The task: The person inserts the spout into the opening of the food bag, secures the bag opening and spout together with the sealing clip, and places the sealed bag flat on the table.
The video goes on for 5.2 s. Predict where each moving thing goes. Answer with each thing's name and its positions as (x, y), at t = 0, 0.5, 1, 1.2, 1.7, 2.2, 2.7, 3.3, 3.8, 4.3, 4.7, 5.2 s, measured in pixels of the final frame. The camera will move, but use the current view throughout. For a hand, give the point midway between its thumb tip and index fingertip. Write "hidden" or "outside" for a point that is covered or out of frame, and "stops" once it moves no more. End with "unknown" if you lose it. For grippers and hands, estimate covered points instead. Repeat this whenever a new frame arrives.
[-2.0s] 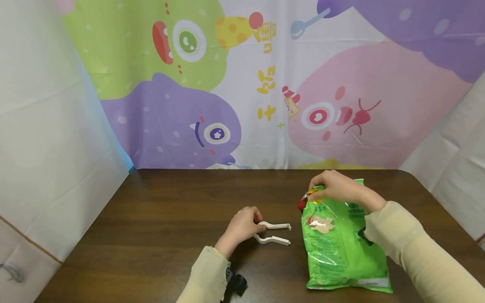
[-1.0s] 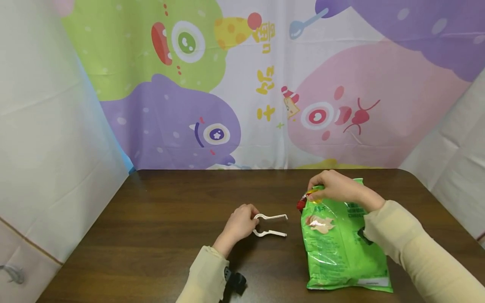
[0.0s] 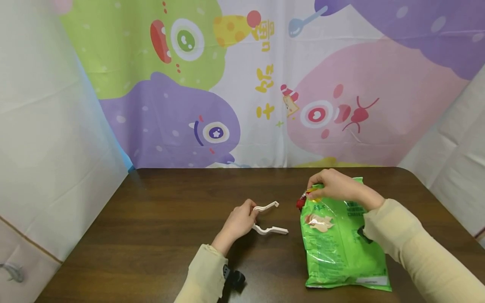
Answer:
white sealing clip: (268, 219) (268, 215) (267, 212) (267, 208) (270, 203) (273, 198) (279, 197) (287, 198) (291, 198) stops
green snack bag: (343, 237) (342, 237) (343, 238) (343, 238) (340, 236) (338, 235) (334, 233) (330, 232) (326, 232) (322, 231) (320, 230) (318, 230)
left hand: (255, 206) (260, 219) (256, 211) (255, 208) (257, 203) (259, 200) (264, 201) (272, 204) (278, 204) (281, 204) (281, 204) (276, 204)
right hand: (302, 195) (302, 196) (302, 195) (303, 195) (302, 191) (301, 189) (301, 187) (299, 184) (297, 185) (291, 186) (287, 187) (287, 187)

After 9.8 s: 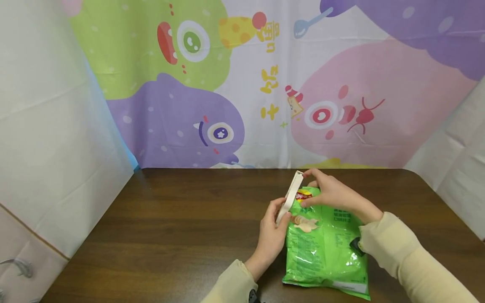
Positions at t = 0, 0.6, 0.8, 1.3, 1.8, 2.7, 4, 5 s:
white sealing clip: (290, 196) (294, 193) (293, 193) (295, 194) (294, 197) (292, 196) (294, 197) (281, 192)
green snack bag: (325, 239) (324, 236) (324, 236) (320, 231) (318, 231) (317, 231) (316, 230) (308, 224)
left hand: (284, 203) (280, 197) (279, 197) (279, 197) (279, 198) (276, 199) (277, 200) (266, 197)
right hand: (295, 188) (298, 193) (298, 192) (296, 189) (294, 190) (293, 178) (295, 181) (317, 185)

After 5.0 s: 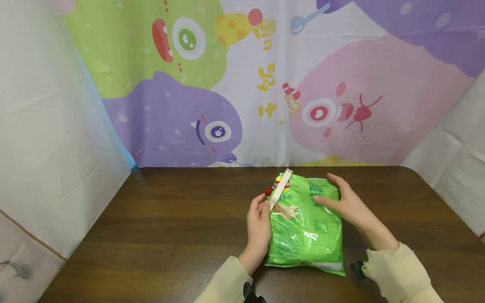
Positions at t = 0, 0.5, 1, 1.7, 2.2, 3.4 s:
white sealing clip: (279, 190) (271, 189) (269, 188) (268, 190) (275, 183) (271, 185)
green snack bag: (305, 222) (299, 218) (296, 217) (297, 218) (302, 210) (299, 206)
left hand: (264, 195) (259, 192) (255, 192) (259, 194) (275, 208) (268, 204)
right hand: (315, 183) (311, 204) (304, 223) (307, 221) (311, 213) (317, 208)

